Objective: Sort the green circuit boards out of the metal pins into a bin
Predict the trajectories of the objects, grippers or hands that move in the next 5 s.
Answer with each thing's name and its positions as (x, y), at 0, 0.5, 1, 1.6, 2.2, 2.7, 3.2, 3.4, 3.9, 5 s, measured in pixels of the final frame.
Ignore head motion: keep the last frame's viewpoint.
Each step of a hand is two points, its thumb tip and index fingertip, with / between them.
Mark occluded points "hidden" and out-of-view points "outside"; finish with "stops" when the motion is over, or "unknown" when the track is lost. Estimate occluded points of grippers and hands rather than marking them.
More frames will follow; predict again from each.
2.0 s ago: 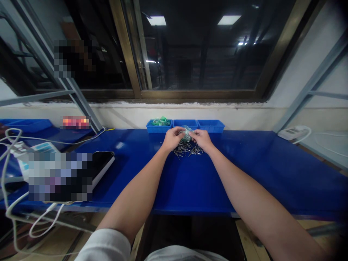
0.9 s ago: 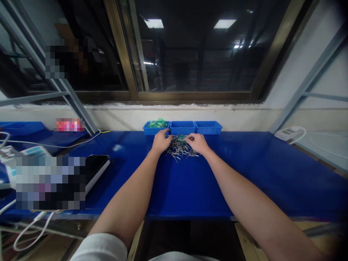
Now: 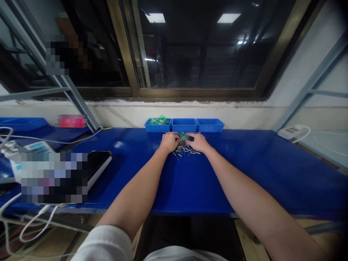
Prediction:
green circuit board: (184, 136) (182, 136) (186, 130) (186, 132) (186, 133) (174, 126) (163, 121) (161, 120) hidden hidden
left hand: (180, 140)/(181, 139) (180, 133)/(181, 134) (185, 133)/(183, 128) (182, 133)/(184, 131) (185, 133)/(182, 123) (169, 125)/(170, 124) (167, 126)/(162, 119) (173, 132)/(170, 126) (181, 138)/(178, 136) (189, 150)/(184, 135)

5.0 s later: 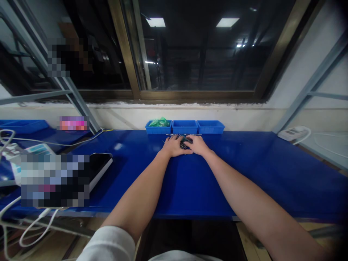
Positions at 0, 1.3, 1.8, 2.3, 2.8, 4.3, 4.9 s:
left hand: (189, 152)/(185, 137) (191, 149)/(184, 138) (186, 138)/(185, 138) (183, 136)/(185, 138) (185, 137)/(187, 137) (184, 140)/(176, 137) (185, 139)/(176, 136)
right hand: (185, 142)/(184, 139) (188, 137)/(188, 139) (187, 135)/(187, 135) (188, 135)/(189, 137) (189, 133)/(190, 135) (196, 140)/(196, 141) (194, 138)/(192, 135)

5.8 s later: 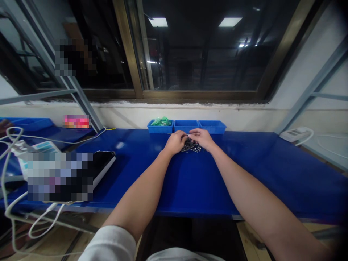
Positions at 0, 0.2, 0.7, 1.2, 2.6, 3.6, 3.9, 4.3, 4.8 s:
metal pin: hidden hidden hidden hidden hidden (188, 135) (187, 136) (196, 134) (206, 127)
left hand: (187, 137)/(188, 138) (187, 136)/(187, 136) (186, 136)/(188, 137) (177, 133)/(178, 129) (190, 144)/(184, 137) (185, 137)/(185, 139) (183, 138)/(183, 140) (182, 133)/(184, 135) (172, 137)/(175, 133)
right hand: (188, 137)/(189, 134) (188, 137)/(189, 137) (189, 134)/(189, 135) (197, 129)/(195, 130) (189, 139)/(190, 139) (189, 132)/(194, 143) (188, 136)/(189, 136) (199, 125)/(196, 134) (216, 120)/(207, 126)

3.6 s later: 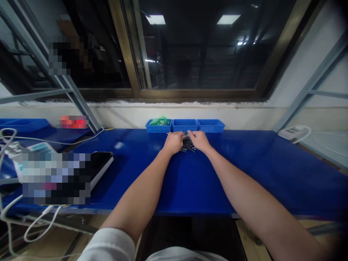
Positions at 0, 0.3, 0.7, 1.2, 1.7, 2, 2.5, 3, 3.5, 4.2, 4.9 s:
metal pin: (187, 134) (186, 135) (195, 133) (205, 126) hidden hidden hidden hidden hidden hidden hidden
left hand: (184, 136)/(184, 139) (182, 137)/(182, 140) (181, 133)/(182, 135) (171, 136)/(174, 132) (179, 135)/(175, 134) (187, 142)/(179, 135) (187, 143)/(180, 135) (188, 140)/(181, 133) (184, 136)/(185, 137) (185, 136)/(185, 137) (182, 133)/(179, 132)
right hand: (188, 131)/(192, 142) (186, 135)/(187, 136) (198, 124)/(195, 133) (215, 119)/(205, 125) (207, 122)/(209, 119) (192, 136)/(194, 133) (188, 139)/(188, 136) (188, 135)/(191, 136) (187, 131)/(192, 139) (192, 127)/(191, 133) (202, 124)/(204, 120)

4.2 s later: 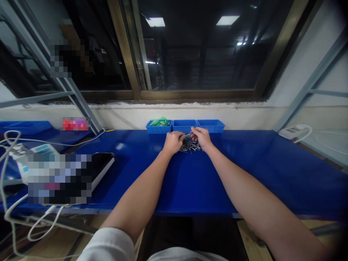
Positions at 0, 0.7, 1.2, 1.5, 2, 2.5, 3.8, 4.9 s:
metal pin: hidden hidden hidden hidden hidden hidden (187, 137) (202, 128)
left hand: (185, 136)/(185, 138) (182, 133)/(179, 133) (190, 145)/(182, 135) (189, 146)/(182, 136) (188, 144)/(182, 136) (186, 142)/(181, 136) (183, 138)/(186, 137) (174, 136)/(172, 130)
right hand: (192, 127)/(191, 133) (202, 124)/(204, 120) (188, 142)/(189, 140) (188, 141)/(189, 140) (188, 140)/(191, 138) (190, 140)/(189, 141) (187, 138)/(187, 136) (204, 130)/(202, 127)

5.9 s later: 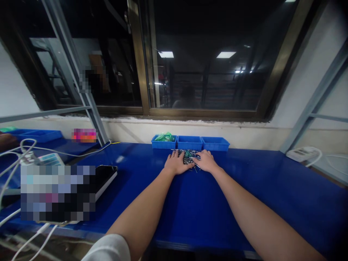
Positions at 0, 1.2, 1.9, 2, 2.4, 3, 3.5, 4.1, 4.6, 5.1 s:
metal pin: hidden (191, 153) (200, 150) (202, 150) (200, 143) (202, 140) hidden hidden hidden hidden
left hand: (194, 164)/(185, 152) (190, 155)/(191, 154) (183, 150)/(181, 144) (180, 151)/(178, 146) (181, 154)/(179, 150) (184, 154)/(180, 149) (186, 155)/(182, 151) (187, 156)/(183, 151) (193, 156)/(194, 153) (190, 153)/(190, 155)
right hand: (193, 158)/(195, 155) (192, 154)/(192, 154) (201, 150)/(200, 152) (203, 150)/(203, 152) (203, 142)/(199, 148) (201, 144)/(199, 143) (208, 155)/(212, 155) (204, 161)/(203, 161) (196, 153)/(196, 157) (195, 152)/(195, 152)

